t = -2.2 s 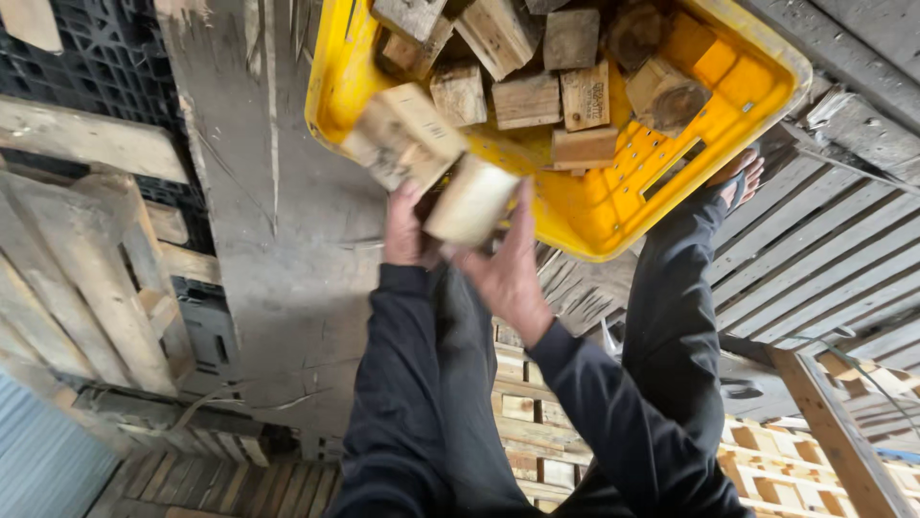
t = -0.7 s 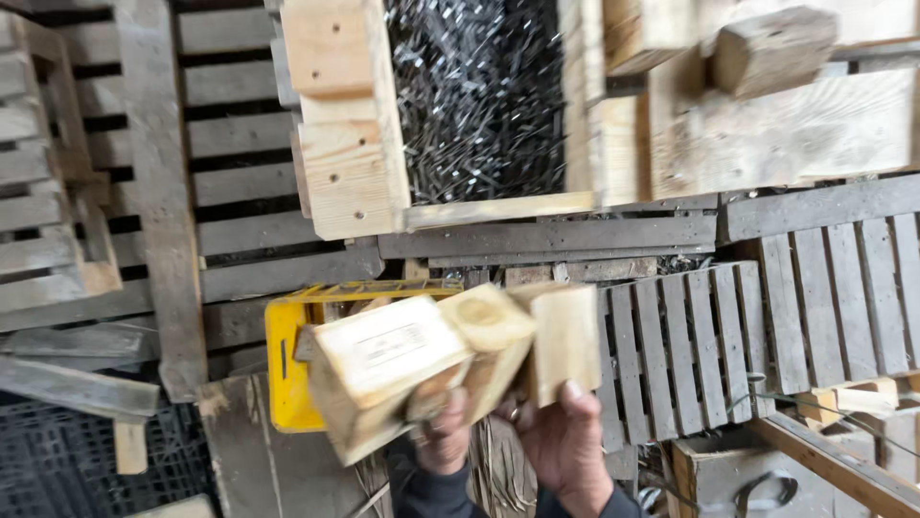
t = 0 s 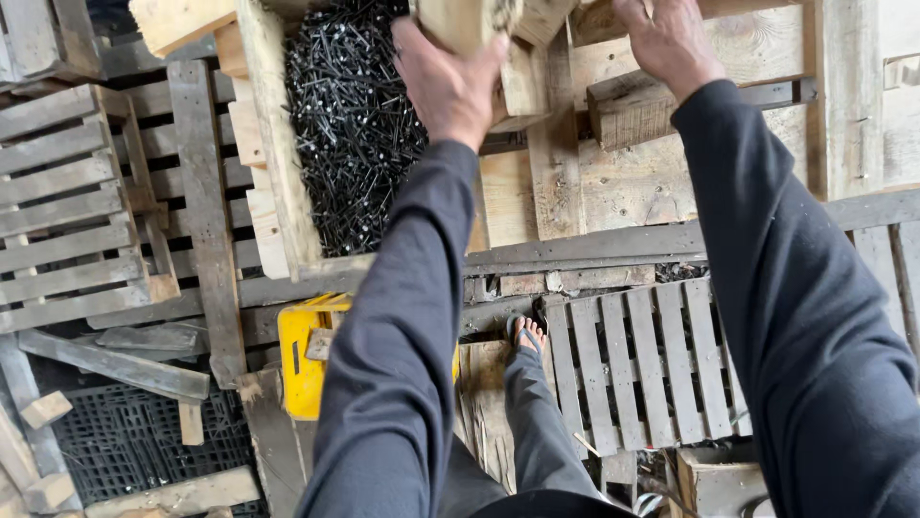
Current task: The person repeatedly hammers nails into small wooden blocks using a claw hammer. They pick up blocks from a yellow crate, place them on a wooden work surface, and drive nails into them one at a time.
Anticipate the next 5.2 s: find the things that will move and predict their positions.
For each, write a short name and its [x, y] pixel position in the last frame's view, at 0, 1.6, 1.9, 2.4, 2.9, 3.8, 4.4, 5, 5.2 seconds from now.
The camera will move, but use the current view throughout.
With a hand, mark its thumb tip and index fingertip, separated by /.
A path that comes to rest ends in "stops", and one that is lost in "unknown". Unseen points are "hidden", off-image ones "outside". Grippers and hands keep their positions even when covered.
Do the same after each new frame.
pale wooden block with round knot: [539, 17] [549, 14] outside stops
light tan wooden block: [599, 19] [618, 16] [621, 35] hidden hidden hidden hidden hidden hidden
yellowish wooden block: [424, 330] [424, 330] [424, 330] [424, 330] [424, 330] [423, 347] [416, 414] [642, 210] [625, 201]
left hand: [506, 37]/[426, 11] [468, 42]/[386, 21] [465, 44]/[385, 19] [486, 39]/[407, 31] [547, 322]/[535, 287] [387, 498]/[384, 489] [401, 448]/[393, 390] [641, 243]/[628, 170] [619, 246]/[600, 175]
right hand: [614, 0]/outside [572, 65]/[595, 8] [593, 68]/[608, 22] [629, 61]/[644, 67] [499, 387]/[499, 374] [413, 327]/[418, 326] [449, 388]/[429, 390] [707, 324]/[680, 311] [774, 331]/[745, 320]

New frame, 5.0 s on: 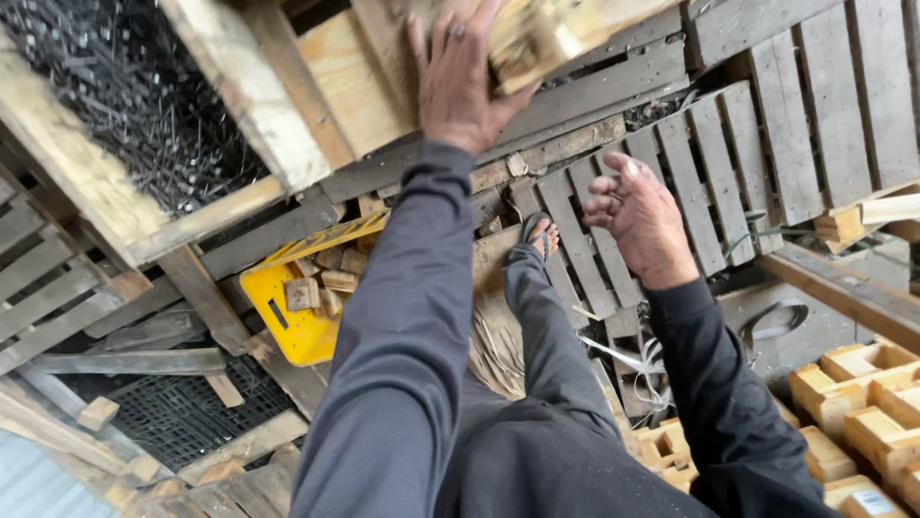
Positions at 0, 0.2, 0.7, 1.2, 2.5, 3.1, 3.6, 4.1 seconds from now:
yellowish wooden block: [535, 43] [526, 31] [506, 2] [524, 2] hidden outside outside outside
left hand: [547, 89]/outside [528, 99]/[467, 12] [522, 73]/[451, 8] [534, 73]/[464, 8] unknown
right hand: [634, 166]/[609, 159] [714, 152]/[686, 147] [688, 142]/[661, 136] outside outside outside outside outside

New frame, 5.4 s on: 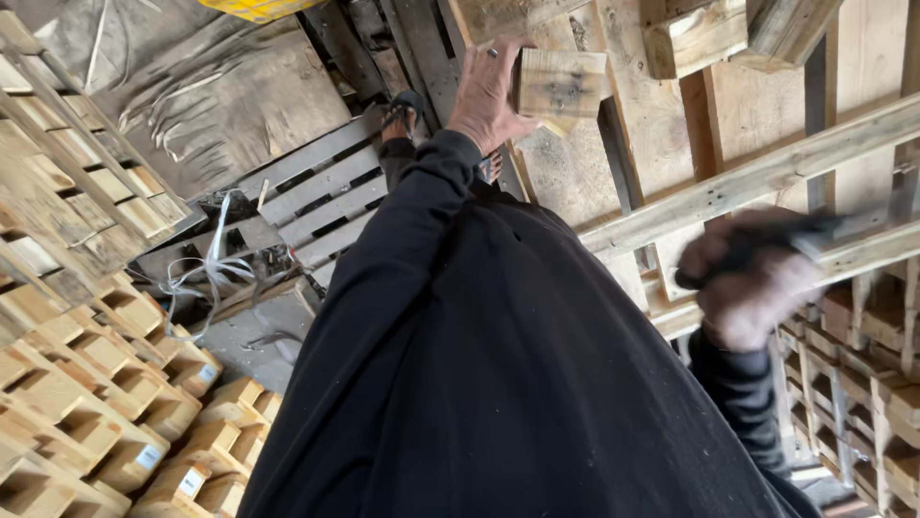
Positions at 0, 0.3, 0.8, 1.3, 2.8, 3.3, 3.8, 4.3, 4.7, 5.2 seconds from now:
claw hammer: [762, 242] [613, 168] [614, 144] [761, 214] [625, 191] [620, 198] [582, 197] [532, 186] [580, 242] [565, 181]
pale wooden block with printed stamp: hidden hidden hidden hidden hidden [653, 87] [506, 71] [520, 59] [566, 111] [562, 104]
right hand: [776, 255]/[733, 228] [616, 217]/[623, 230] [615, 201]/[617, 224] [629, 224]/[642, 207] [603, 226]/[597, 244] [597, 236]/[600, 251] [542, 237]/[533, 247] [500, 227]/[491, 239] [523, 272]/[513, 276] [527, 235]/[524, 242]

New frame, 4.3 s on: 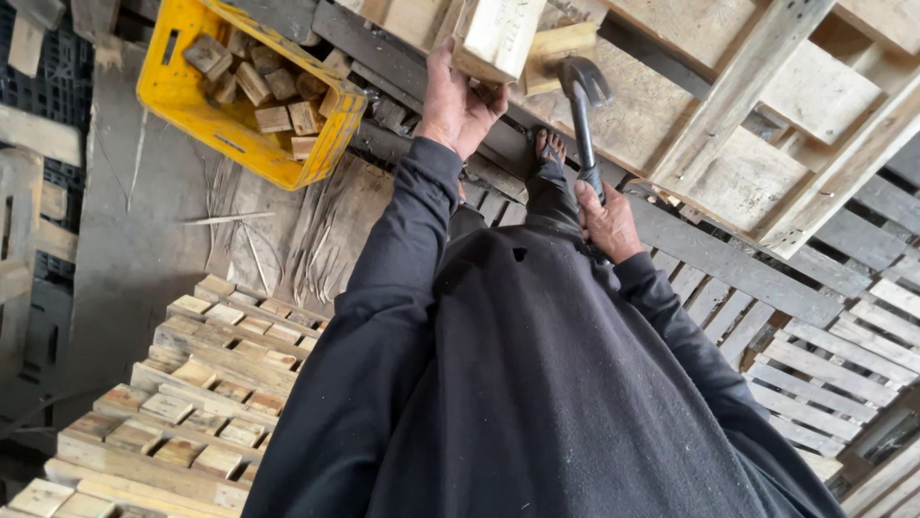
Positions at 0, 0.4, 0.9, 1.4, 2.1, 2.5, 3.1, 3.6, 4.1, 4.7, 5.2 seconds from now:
claw hammer: [584, 127] [668, 141] [611, 99] [665, 99] [737, 67] [629, 115] [697, 104] [662, 127] [606, 132] [650, 136] [637, 113]
pale wooden block with printed stamp: [497, 35] [567, 40] [560, 37] [585, 43] [602, 42] [599, 40] [557, 25] [521, 34] [495, 41] [544, 53] [543, 50]
left hand: [442, 39]/[493, 53] [509, 54]/[565, 97] [537, 84]/[500, 61] [594, 92]/[548, 11] [591, 101]/[554, 20] [589, 97]/[554, 16] [568, 69]/[514, 13] [549, 76]/[481, 33] [503, 56]/[464, 33] [478, 52]/[551, 88] [571, 114]/[487, 59]
right hand: [579, 183]/[581, 198] [629, 207]/[623, 217] [607, 172]/[613, 180] [644, 178]/[642, 179] [703, 179]/[697, 188] [643, 181]/[646, 192] [678, 180]/[662, 195] [661, 197]/[644, 203] [609, 186]/[607, 198] [628, 198]/[616, 206] [636, 188]/[633, 182]

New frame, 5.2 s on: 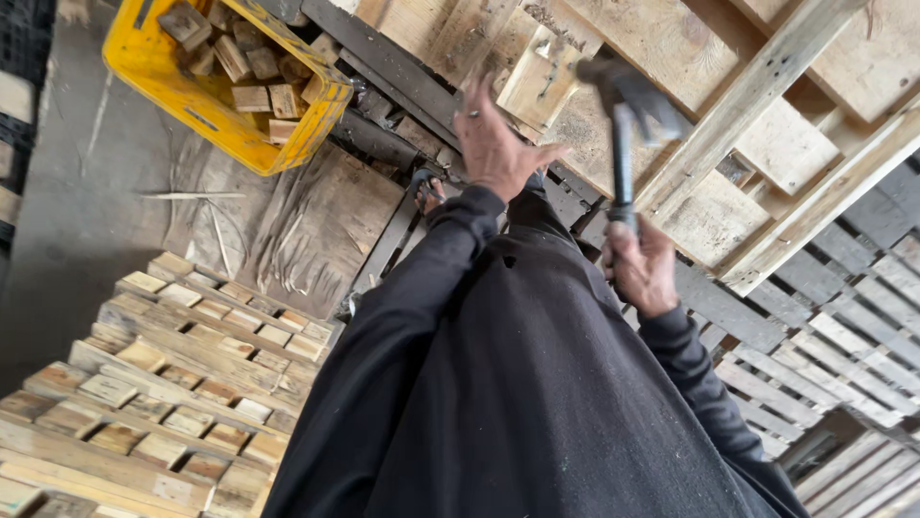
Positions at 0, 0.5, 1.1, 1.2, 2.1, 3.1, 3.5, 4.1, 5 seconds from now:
claw hammer: [622, 151] [622, 122] [676, 109] [803, 69] [675, 95] [800, 148] [903, 204] [729, 80] [570, 126]
pale wooden block with printed stamp: [539, 78] [554, 76] [565, 72] [562, 73] [560, 71] [549, 81] [553, 75] [556, 55] [529, 77]
left hand: [560, 143]/[483, 79] [571, 127]/[510, 70] [575, 125]/[517, 67] [576, 121]/[516, 65] [563, 130]/[517, 54] [546, 136]/[508, 59] [550, 135]/[516, 62] [553, 109]/[527, 36] [519, 132]/[502, 32]
right hand: [614, 224]/[612, 216] [647, 190]/[654, 208] [675, 181]/[660, 203] [760, 183]/[719, 196] [663, 183]/[649, 193] [656, 152]/[649, 142] [866, 245]/[811, 181] [688, 194]/[677, 176] [587, 183]/[589, 195]

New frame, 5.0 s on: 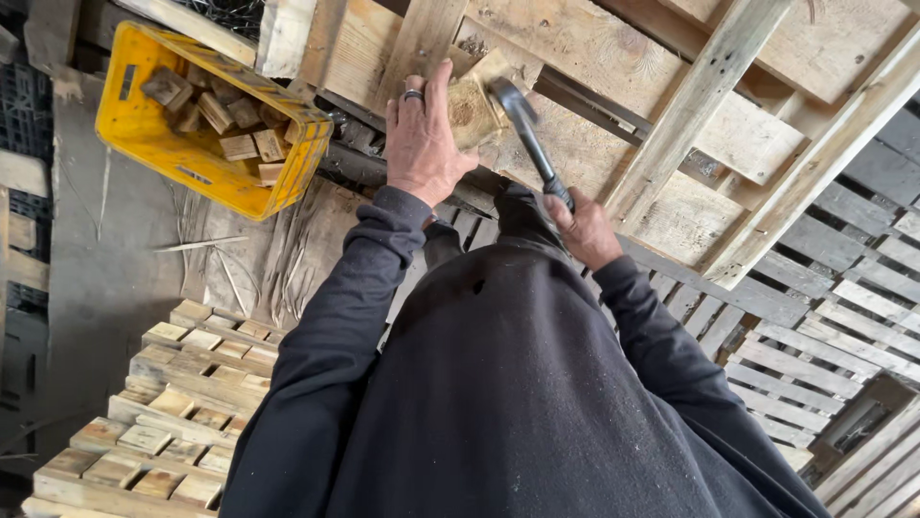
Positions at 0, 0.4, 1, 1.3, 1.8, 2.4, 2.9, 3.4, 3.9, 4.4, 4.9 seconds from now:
claw hammer: [529, 141] [585, 133] [825, 314] [774, 383] [633, 184] [634, 176] [789, 321] [624, 48] [592, 62] [601, 69] [649, 77]
pale wooden block with printed stamp: [474, 105] [410, 80] [499, 68] [503, 67] [502, 18] [453, 48] [509, 84] [521, 79] [522, 75] [500, 69] [437, 126]
left hand: [476, 157]/[439, 67] [434, 126]/[366, 88] [519, 118]/[449, 70] [530, 125]/[453, 70] [449, 39]/[532, 31] [473, 102]/[421, 23] [507, 128]/[470, 70] [508, 116]/[478, 65] [503, 104]/[486, 64] [499, 116]/[463, 66] [464, 174]/[411, 112]
right hand: [552, 196]/[559, 205] [580, 204]/[571, 211] [887, 404]/[801, 285] [782, 434]/[701, 329] [609, 266]/[593, 266] [611, 251]/[594, 257] [798, 393]/[794, 268] [669, 165]/[671, 185] [624, 146]/[635, 167] [624, 145]/[626, 172] [647, 142]/[655, 159]

